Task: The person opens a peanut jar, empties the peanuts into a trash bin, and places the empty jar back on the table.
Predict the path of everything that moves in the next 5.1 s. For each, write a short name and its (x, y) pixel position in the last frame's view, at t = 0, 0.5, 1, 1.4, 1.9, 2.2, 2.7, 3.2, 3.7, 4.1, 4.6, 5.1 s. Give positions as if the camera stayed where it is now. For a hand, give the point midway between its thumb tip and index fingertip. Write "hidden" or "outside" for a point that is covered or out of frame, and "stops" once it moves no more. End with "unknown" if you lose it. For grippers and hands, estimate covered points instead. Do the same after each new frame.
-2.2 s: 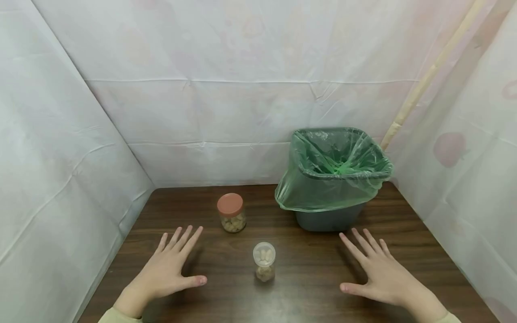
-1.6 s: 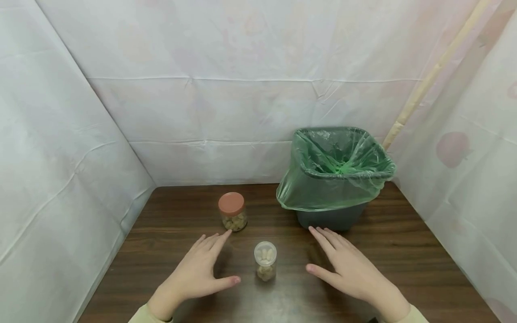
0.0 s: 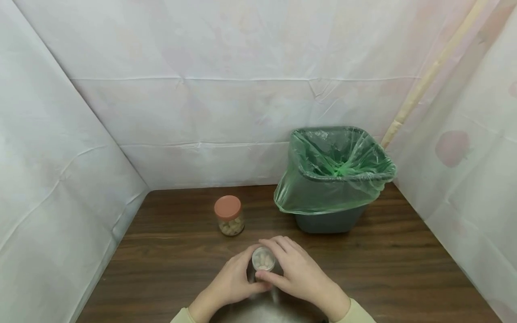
small clear peanut jar: (263, 267) (262, 263) (261, 246) (260, 243) (258, 241) (259, 241) (260, 244) stops
clear plastic jar lid: (263, 258) (267, 255) (272, 238) (274, 237) (271, 236) (272, 237) (274, 239) (274, 241) stops
left hand: (268, 266) (269, 263) (267, 247) (265, 245) (262, 242) (264, 243) (265, 246) stops
right hand: (256, 261) (259, 255) (270, 238) (273, 232) (275, 229) (274, 230) (268, 236) (269, 239) (268, 239) (267, 240) (267, 244) (267, 247)

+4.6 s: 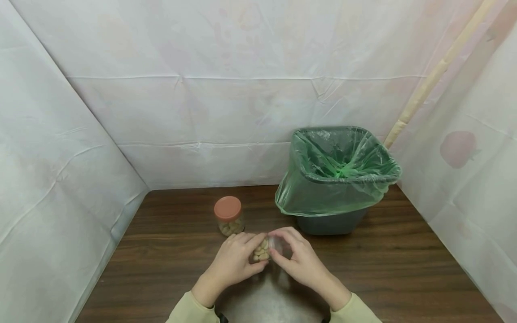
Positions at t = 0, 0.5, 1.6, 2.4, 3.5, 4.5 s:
right hand: (268, 246) (268, 249) (269, 248) (276, 234) (273, 239) (271, 241)

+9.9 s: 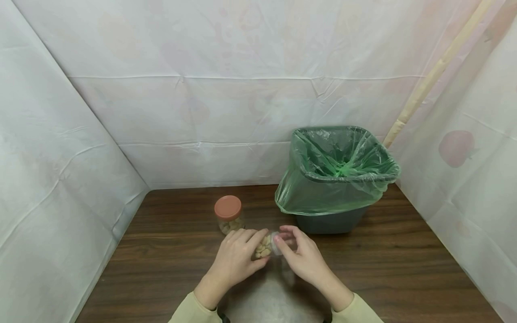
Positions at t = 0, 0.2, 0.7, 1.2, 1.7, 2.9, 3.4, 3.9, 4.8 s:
right hand: (275, 235) (275, 237) (273, 239) (272, 241) (271, 242) (272, 247) (272, 247) (272, 247) (279, 234)

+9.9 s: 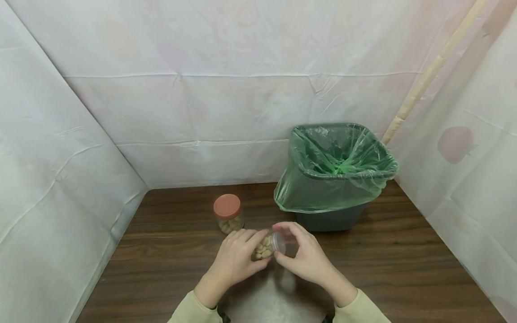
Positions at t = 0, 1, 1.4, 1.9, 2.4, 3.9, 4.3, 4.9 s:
clear plastic jar lid: (279, 243) (277, 241) (277, 241) (278, 243) (278, 242) (281, 239) (293, 237) (314, 242)
right hand: (273, 243) (277, 234) (276, 236) (275, 237) (275, 239) (275, 239) (286, 236) (308, 243)

